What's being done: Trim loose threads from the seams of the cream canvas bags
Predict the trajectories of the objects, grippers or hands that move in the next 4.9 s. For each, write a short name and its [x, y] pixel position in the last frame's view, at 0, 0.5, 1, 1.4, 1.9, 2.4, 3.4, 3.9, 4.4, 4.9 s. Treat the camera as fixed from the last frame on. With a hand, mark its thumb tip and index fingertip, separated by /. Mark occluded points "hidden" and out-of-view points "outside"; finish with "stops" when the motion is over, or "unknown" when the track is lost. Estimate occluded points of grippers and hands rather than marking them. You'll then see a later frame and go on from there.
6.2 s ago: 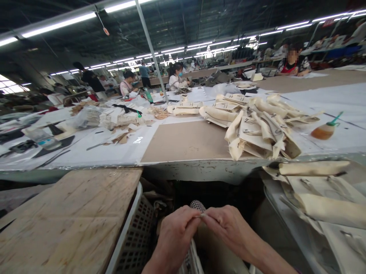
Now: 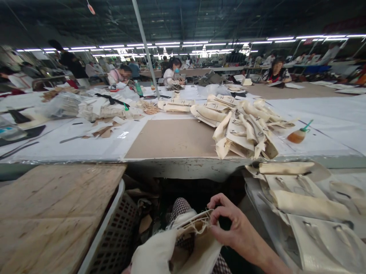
cream canvas bag: [180, 247] [198, 252] [206, 240] [209, 243] [207, 244] [207, 246] [207, 238] [207, 238] [206, 238] [200, 237]
right hand: [214, 227]/[214, 231] [212, 220]/[212, 227] [224, 216]/[233, 218] [218, 220]/[213, 213] [219, 216]/[211, 214] [217, 218]/[212, 222] [215, 211]/[218, 218] [216, 210]/[226, 214] [212, 210]/[221, 212] [208, 208]/[212, 209]

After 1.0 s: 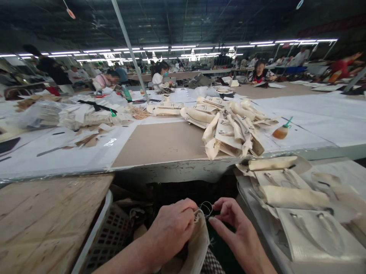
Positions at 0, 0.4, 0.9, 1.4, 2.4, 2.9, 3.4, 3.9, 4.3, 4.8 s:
cream canvas bag: [194, 247] [197, 251] [196, 252] [196, 254] [196, 246] [196, 245] [196, 246] [189, 245] [186, 247] [168, 251]
left hand: [190, 220]/[191, 230] [188, 226]/[191, 234] [185, 227]/[188, 236] [187, 229]/[187, 239] [188, 219]/[185, 224] [191, 227]/[190, 220] [190, 219]/[189, 225] [174, 237]/[176, 231] [173, 238]/[174, 232] [164, 233]/[170, 238]
right hand: [213, 220]/[221, 221] [207, 225]/[202, 218] [208, 220]/[200, 219] [206, 223]/[201, 228] [204, 216]/[207, 222] [206, 214]/[215, 217] [201, 214]/[209, 216] [197, 213]/[201, 213] [196, 211]/[201, 212] [194, 214]/[182, 214]

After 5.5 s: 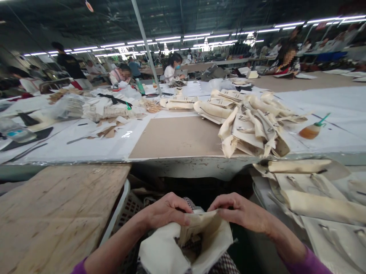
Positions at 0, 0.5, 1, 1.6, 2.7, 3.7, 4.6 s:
cream canvas bag: [189, 244] [189, 234] [192, 237] [188, 245] [187, 241] [185, 239] [196, 240]
left hand: [192, 226]/[196, 227] [188, 221]/[191, 223] [191, 223]/[194, 227] [191, 224]/[192, 228] [192, 221]/[193, 224] [180, 215]/[178, 214] [190, 212]/[190, 218]

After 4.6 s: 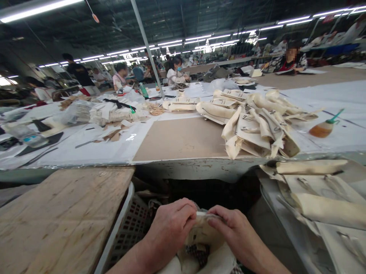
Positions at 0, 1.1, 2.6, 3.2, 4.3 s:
cream canvas bag: [200, 247] [208, 248] [200, 251] [208, 233] [191, 245]
left hand: [193, 216]/[194, 223] [190, 222]/[196, 225] [198, 223]/[194, 229] [189, 220]/[187, 235] [190, 210]/[190, 222]
right hand: [209, 219]/[205, 226] [211, 218]/[207, 225] [207, 218]/[203, 227] [217, 222]/[211, 210] [200, 219]/[194, 218]

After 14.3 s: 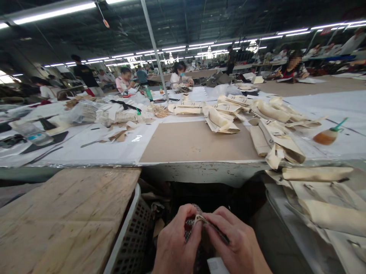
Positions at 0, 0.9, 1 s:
cream canvas bag with white label: [205, 251] [211, 263] [208, 270]
left hand: [198, 222]/[201, 221] [203, 226]/[207, 232] [203, 228]/[204, 229]
right hand: [210, 225]/[201, 219] [213, 226]/[205, 226] [211, 229]/[202, 226]

